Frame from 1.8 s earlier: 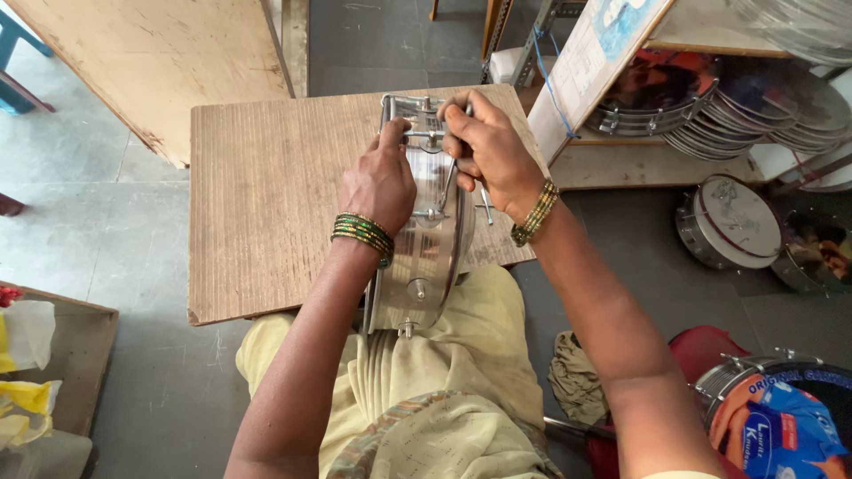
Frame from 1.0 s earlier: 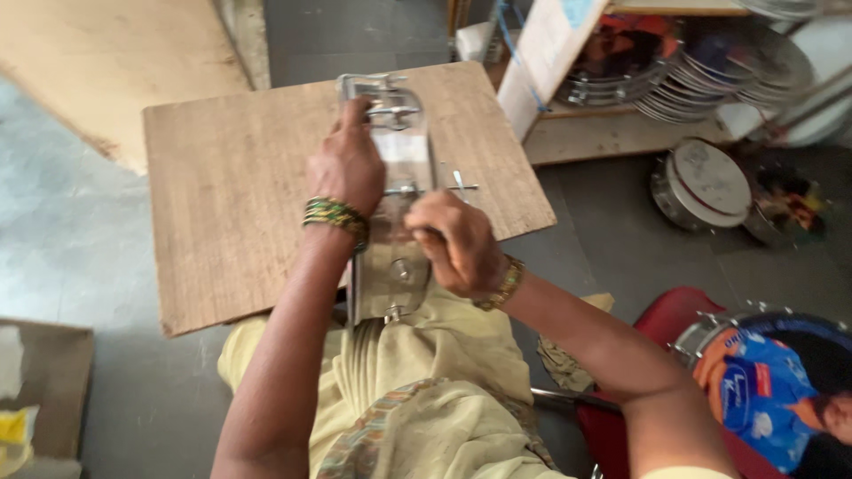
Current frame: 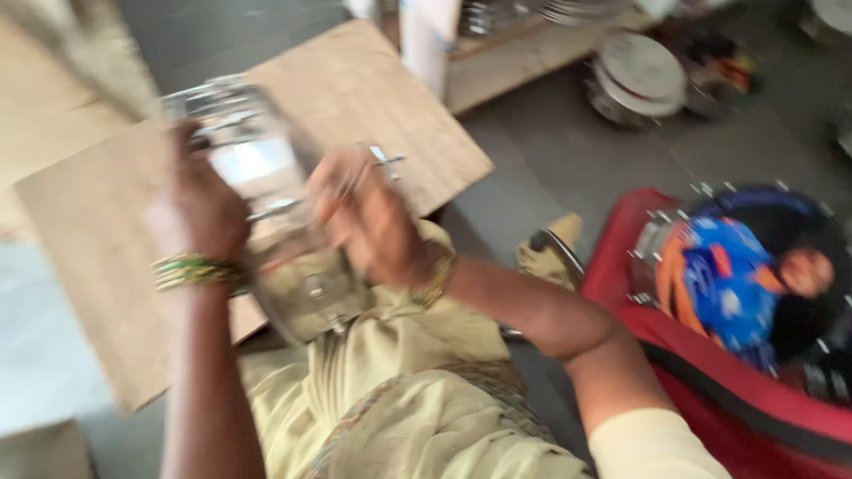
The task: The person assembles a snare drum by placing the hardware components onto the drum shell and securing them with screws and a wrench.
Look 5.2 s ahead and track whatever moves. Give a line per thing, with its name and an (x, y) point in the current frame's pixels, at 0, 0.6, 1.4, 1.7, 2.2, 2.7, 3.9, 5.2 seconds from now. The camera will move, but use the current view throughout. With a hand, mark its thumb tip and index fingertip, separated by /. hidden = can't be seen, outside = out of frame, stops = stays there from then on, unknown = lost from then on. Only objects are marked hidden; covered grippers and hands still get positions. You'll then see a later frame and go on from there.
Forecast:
chrome snare drum: (273, 213) (293, 217) stops
steel open-ended wrench: (329, 197) (286, 169) (306, 150) (284, 159) (326, 234) (286, 165) (305, 134) (291, 156)
left hand: (201, 166)/(202, 135) (222, 158)/(218, 123) (219, 156)/(214, 122) (219, 157)/(210, 120) (220, 142)/(217, 113) (226, 152)/(219, 118) (219, 154)/(210, 117) (218, 158)/(209, 121)
right hand: (331, 193)/(318, 180) (250, 95)/(253, 121) (310, 101)/(302, 106) (243, 102)/(246, 121) (321, 255)/(320, 267) (242, 118)/(244, 127) (299, 82)/(295, 83) (253, 108)/(258, 113)

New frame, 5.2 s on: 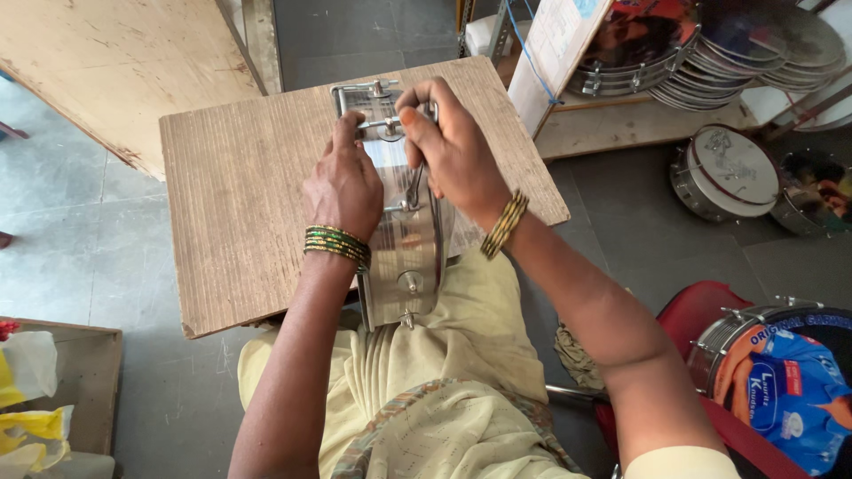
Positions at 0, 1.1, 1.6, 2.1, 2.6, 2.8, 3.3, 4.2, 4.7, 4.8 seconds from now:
chrome snare drum: (397, 210) (372, 210) (374, 216) (380, 218) (384, 217) (383, 215) (384, 209) (387, 211) stops
steel open-ended wrench: (422, 160) hidden hidden hidden hidden hidden hidden (493, 232) stops
T-shaped metal drum key: hidden (472, 183) (400, 188) (411, 185) (419, 185) (415, 183) (417, 177) (423, 187) (429, 189) (432, 188)
left hand: (353, 148)/(355, 115) (306, 154)/(300, 123) (331, 152)/(321, 116) (344, 148)/(336, 113) (351, 147)/(342, 114) (347, 147)/(337, 110) (343, 138)/(342, 108) (346, 135)/(346, 106) (353, 137)/(353, 107) (352, 138)/(352, 110)
right hand: (407, 113)/(405, 118) (471, 191)/(467, 175) (397, 203)/(385, 178) (412, 204)/(395, 186) (419, 198)/(412, 181) (418, 200)/(403, 176) (431, 202)/(404, 172) (416, 214)/(415, 168) (427, 199)/(426, 182) (428, 203)/(424, 172)

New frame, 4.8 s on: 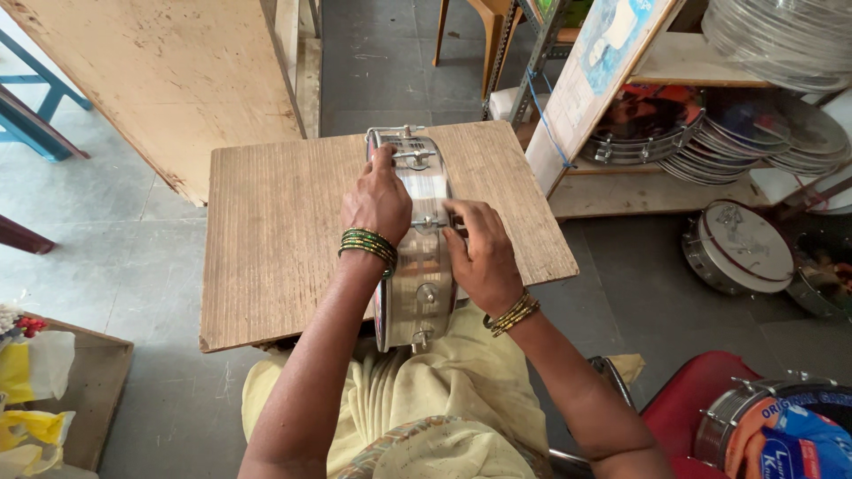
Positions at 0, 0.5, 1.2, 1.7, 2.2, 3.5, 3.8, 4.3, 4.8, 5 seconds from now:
chrome snare drum: (415, 239) (417, 239) (419, 241) (419, 240) (419, 231) (411, 233) (406, 231) (403, 229) stops
T-shaped metal drum key: (454, 221) (448, 219) (461, 223) (451, 221) (454, 201) (432, 196) (429, 192) (423, 192) stops
left hand: (389, 172)/(392, 150) (389, 172)/(392, 149) (391, 175)/(394, 151) (393, 172)/(397, 151) (405, 209)/(390, 180) (390, 206)/(370, 188) (384, 206)/(357, 179) (374, 188)/(363, 193) (367, 183)/(362, 193) (366, 174)/(362, 193)
right hand: (449, 231)/(449, 204) (448, 220)/(442, 204) (451, 228)/(452, 200) (453, 219)/(446, 205) (448, 208)/(451, 193) (434, 203)/(427, 188) (429, 199)/(430, 190) (421, 199)/(421, 185) (415, 200)/(413, 181) (414, 202)/(411, 181)

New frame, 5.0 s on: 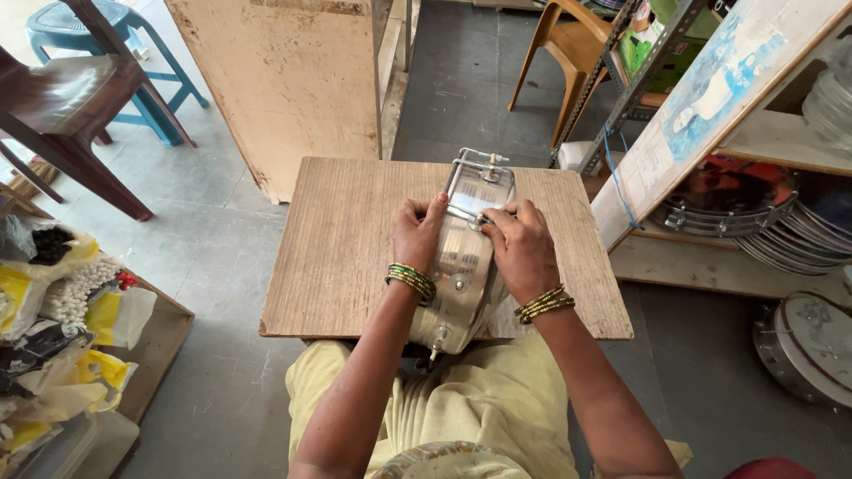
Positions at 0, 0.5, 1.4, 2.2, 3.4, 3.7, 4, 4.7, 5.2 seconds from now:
chrome snare drum: (465, 253) (466, 256) (462, 251) (469, 257) (474, 259) (482, 249) (482, 241) (469, 250) (461, 262)
T-shaped metal drum key: (490, 220) (501, 225) (493, 242) (462, 254) (576, 277) (560, 278) (557, 270) (548, 279) (548, 279)
left hand: (443, 198)/(435, 214) (452, 209)/(442, 204) (465, 224)/(459, 208) (459, 240)/(477, 208) (480, 217)/(474, 194) (479, 215)/(474, 195) (477, 213)/(472, 192) (472, 216)/(462, 193) (443, 243)/(433, 184)
right hand: (484, 231)/(485, 211) (497, 227)/(503, 217) (502, 248)/(508, 242) (455, 255)/(459, 237) (576, 270)/(583, 268) (580, 288)/(584, 286) (569, 283)/(576, 274) (529, 324)/(530, 320) (530, 317)/(529, 313)

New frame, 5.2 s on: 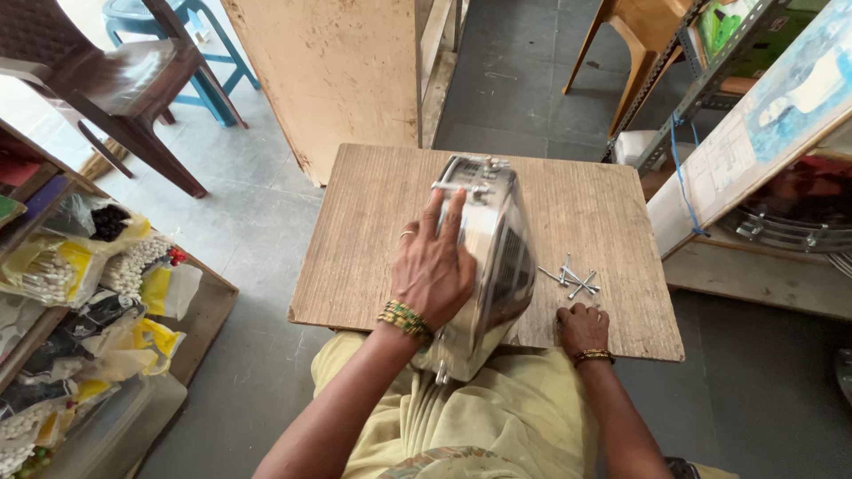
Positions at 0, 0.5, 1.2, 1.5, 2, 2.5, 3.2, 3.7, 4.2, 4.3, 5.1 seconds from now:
chrome snare drum: (479, 269) (480, 289) (489, 302) (482, 305) (478, 279) (476, 270) (502, 286) (502, 285) (502, 283) (503, 284) (496, 275)
steel open-ended wrench: (580, 311) (572, 312) (498, 436) (508, 420) (522, 396) (535, 374) (570, 333) (575, 339) (597, 334) (597, 320) (520, 243)
left hand: (462, 247)/(454, 183) (449, 236)/(451, 214) (467, 264)/(460, 254) (459, 276)/(453, 267) (479, 262)/(463, 275) (478, 227)/(460, 174) (508, 217)/(509, 200) (508, 216)/(508, 200) (510, 220)/(512, 202) (509, 218)/(513, 200) (496, 221)/(499, 200)
right hand: (563, 321)/(562, 316) (568, 311)/(574, 307) (508, 400)/(494, 397) (507, 388)/(493, 384) (506, 346)/(492, 345) (544, 368)/(531, 370) (581, 343)/(577, 323) (619, 341)/(591, 318) (613, 310)/(607, 288) (613, 295)/(598, 282) (552, 213)/(554, 203)

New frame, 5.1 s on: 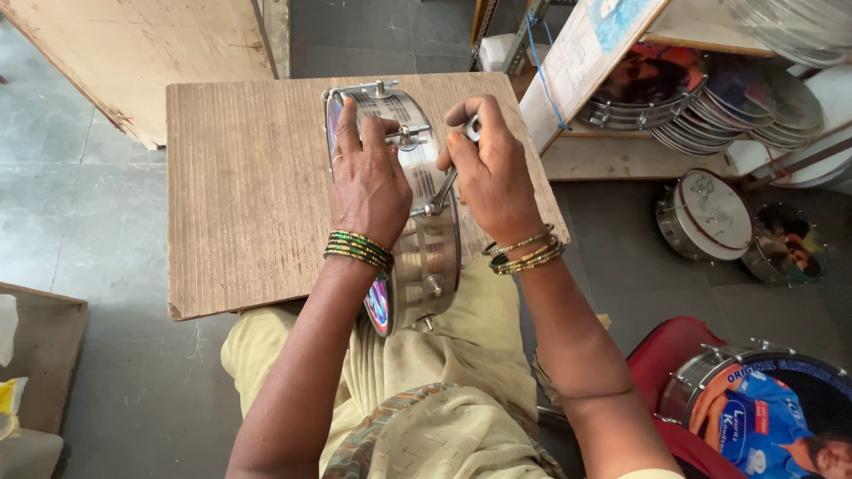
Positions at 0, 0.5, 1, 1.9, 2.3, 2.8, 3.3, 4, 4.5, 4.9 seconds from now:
steel open-ended wrench: (453, 170) (423, 226) (460, 173) (483, 255) (459, 180) (453, 256) (454, 178) (496, 249) (448, 180) (438, 264)
left hand: (393, 154)/(390, 129) (357, 138)/(372, 116) (364, 169)/(376, 137) (399, 152)/(416, 132) (396, 166)/(416, 141) (381, 142)/(400, 119) (394, 166)/(413, 139) (398, 158)/(419, 137) (398, 168)/(417, 142) (386, 156)/(405, 133)
right hand: (454, 133)/(453, 121) (419, 248)/(419, 252) (465, 134)/(457, 112) (483, 271)/(481, 284) (453, 136)/(446, 129) (453, 271)/(450, 280) (446, 135)/(438, 126) (489, 246)/(503, 231) (435, 144)/(427, 138) (439, 295)/(443, 298)

